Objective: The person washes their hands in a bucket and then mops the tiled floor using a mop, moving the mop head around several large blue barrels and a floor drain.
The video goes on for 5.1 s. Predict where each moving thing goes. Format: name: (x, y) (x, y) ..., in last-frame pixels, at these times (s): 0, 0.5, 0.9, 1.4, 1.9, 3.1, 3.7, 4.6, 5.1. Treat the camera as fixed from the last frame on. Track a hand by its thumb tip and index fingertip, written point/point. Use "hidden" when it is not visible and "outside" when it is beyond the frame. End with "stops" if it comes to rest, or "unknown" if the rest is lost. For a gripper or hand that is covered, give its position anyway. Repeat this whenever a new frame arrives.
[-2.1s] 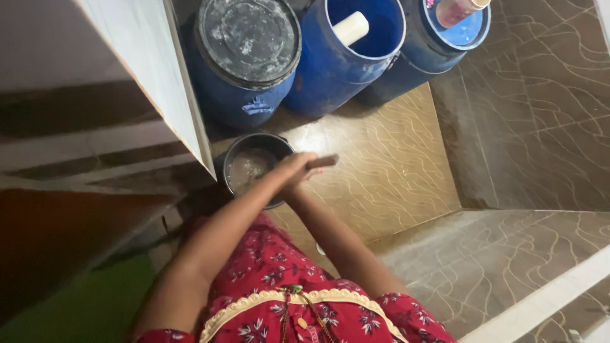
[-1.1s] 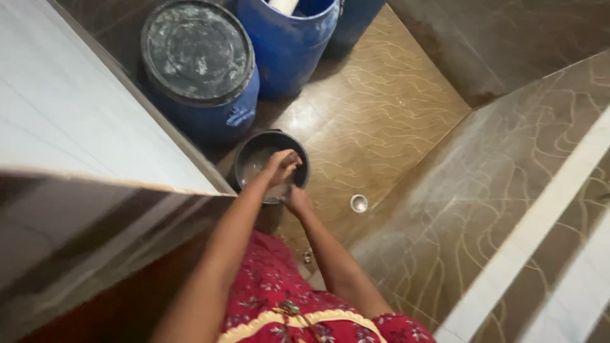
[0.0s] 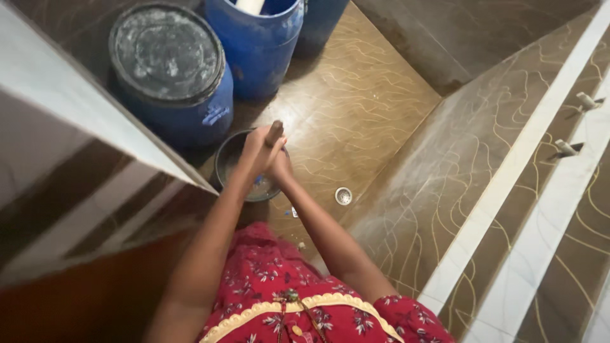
wooden-handled string mop with blue socket: (273, 136) (277, 157) (300, 100) (291, 155) (295, 161) (359, 159) (367, 254) (306, 241) (307, 243)
left hand: (285, 141)/(281, 138) (287, 157)/(282, 148) (311, 104)/(306, 93) (301, 153)/(303, 152) (299, 160)/(302, 157) (359, 170)/(361, 162) (282, 187)/(284, 194) (303, 207)/(306, 205) (271, 182)/(290, 198)
right hand: (258, 155)/(268, 146) (263, 162)/(268, 152) (283, 117)/(275, 114) (273, 166)/(274, 159) (272, 176)/(271, 170) (266, 195)/(267, 190) (311, 215)/(321, 221) (271, 181)/(282, 188) (288, 190)/(287, 192)

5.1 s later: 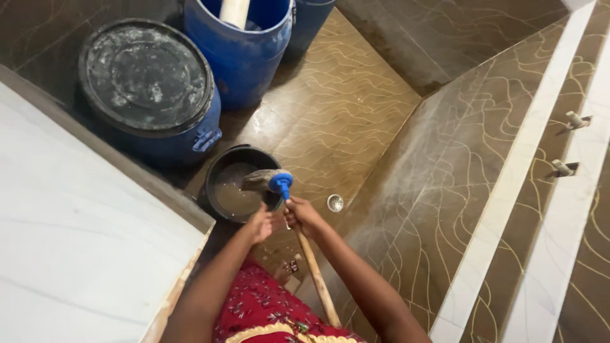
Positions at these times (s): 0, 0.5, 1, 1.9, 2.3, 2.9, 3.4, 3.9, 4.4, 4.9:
wooden-handled string mop with blue socket: (308, 255) (299, 250) (292, 245) (289, 256) (290, 257) (304, 273) (304, 251) (300, 252) (301, 253) (308, 241)
left hand: (270, 195)/(289, 209) (269, 156)/(281, 160) (261, 178)/(275, 179) (282, 205)/(290, 211) (279, 202)/(291, 210) (259, 175)/(285, 181) (281, 185)/(293, 185) (293, 184)/(297, 184) (286, 174)/(285, 172) (281, 179)/(290, 175)
right hand: (286, 201)/(285, 203) (295, 206)/(285, 208) (277, 157)/(257, 175) (254, 157)/(257, 156) (258, 143)/(268, 133) (274, 214)/(265, 192) (288, 164)/(283, 162) (262, 186)/(257, 171) (258, 176)/(261, 159) (272, 165)/(262, 157)

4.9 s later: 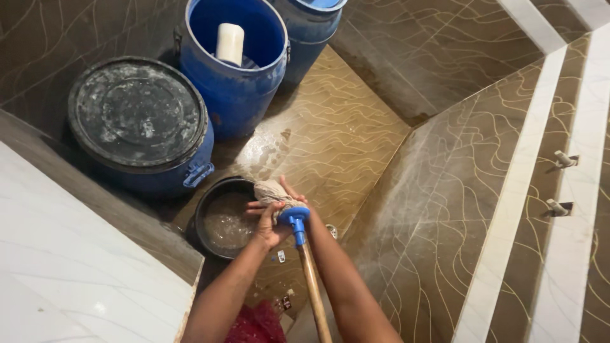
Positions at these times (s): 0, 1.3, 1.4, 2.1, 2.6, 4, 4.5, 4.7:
wooden-handled string mop with blue socket: (309, 270) (296, 263) (299, 263) (303, 264) (301, 268) (289, 273) (291, 276) (294, 281)
left hand: (282, 205)/(291, 201) (288, 193)/(288, 193) (286, 194)/(289, 194) (289, 211)/(299, 210) (295, 202)/(299, 199) (282, 208)/(273, 210) (282, 207)/(275, 209) (287, 198)/(283, 201)
right hand: (273, 191)/(263, 182) (251, 194)/(255, 183) (257, 187)/(254, 177) (270, 205)/(260, 192) (270, 202)/(262, 189) (254, 213)/(264, 204) (255, 214)/(270, 196) (273, 227)/(293, 209)

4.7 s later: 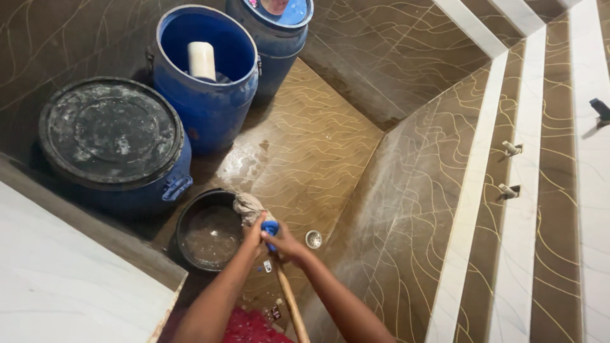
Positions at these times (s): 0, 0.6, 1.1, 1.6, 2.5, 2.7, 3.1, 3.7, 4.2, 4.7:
wooden-handled string mop with blue socket: (283, 281) (293, 205) (428, 209) (382, 142) (302, 229) (300, 232) (310, 186) (303, 197) (309, 189) (312, 179)
left hand: (269, 202)/(266, 206) (290, 226)/(291, 229) (332, 219)/(331, 198) (350, 191)/(348, 184) (362, 200)/(356, 200) (361, 202)/(352, 207) (359, 221)/(349, 221) (333, 220)/(325, 219) (342, 203)/(334, 201) (350, 185)/(342, 184)
right hand: (258, 230)/(276, 212) (283, 211)/(291, 187) (278, 210)/(291, 193) (290, 217)/(300, 210) (303, 204)/(331, 177) (300, 201)/(315, 194) (308, 202)/(319, 211) (296, 204)/(303, 203) (310, 191)/(315, 183) (343, 175)/(318, 170)

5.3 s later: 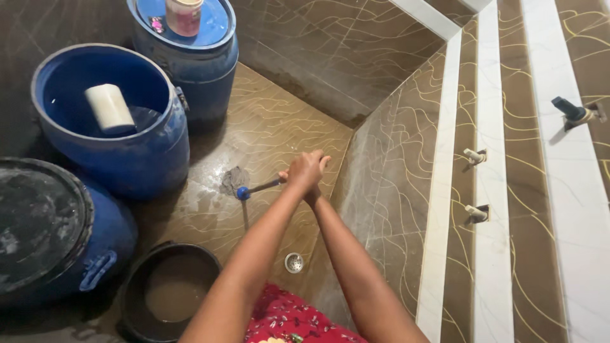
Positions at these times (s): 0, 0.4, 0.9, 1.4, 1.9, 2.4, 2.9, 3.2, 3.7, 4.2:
wooden-handled string mop with blue socket: (267, 185) (261, 175) (233, 162) (257, 124) (250, 123) (250, 112) (247, 109) (247, 101) (241, 101) (243, 96)
left hand: (329, 160)/(321, 160) (316, 134)/(310, 138) (304, 105)/(298, 110) (316, 94)/(308, 97) (294, 116)/(289, 118) (290, 95)/(284, 101) (289, 84)/(283, 90) (294, 82)/(286, 86) (293, 100)/(278, 103) (293, 97)/(280, 101)
right hand: (272, 171)/(279, 172) (266, 157)/(274, 155) (249, 135)/(253, 121) (256, 106)/(259, 109) (242, 119)/(251, 93) (291, 78)/(266, 84) (246, 96)/(254, 81) (244, 95)/(247, 81) (257, 78)/(245, 76) (259, 77)/(249, 80)

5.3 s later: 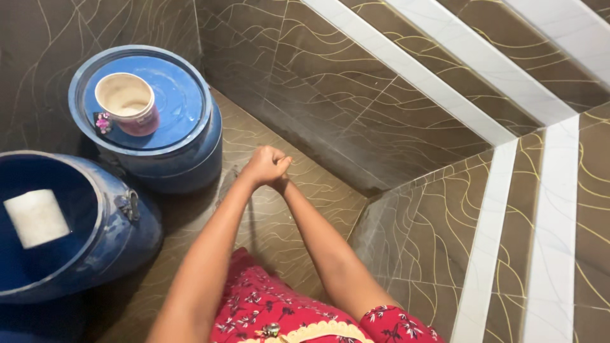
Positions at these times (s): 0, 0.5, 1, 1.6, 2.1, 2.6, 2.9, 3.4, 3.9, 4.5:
wooden-handled string mop with blue socket: (234, 174) (256, 203) (254, 146) (268, 146) (265, 155) (257, 144) (299, 124) (266, 84) (257, 105) hidden
left hand: (289, 161)/(277, 168) (301, 164)/(286, 172) (318, 134)/(299, 139) (294, 161)/(291, 162) (302, 143)/(298, 146) (305, 141)/(301, 143) (309, 125)/(299, 130) (312, 104)/(296, 110) (305, 112)/(291, 117) (311, 134)/(294, 138)
right hand: (251, 155)/(247, 155) (257, 173)/(258, 157) (268, 129)/(267, 116) (269, 144)/(264, 143) (268, 144)/(272, 140) (268, 137)/(268, 127) (268, 124)/(270, 116) (293, 82)/(275, 83) (280, 86)/(270, 83) (271, 122)/(273, 113)

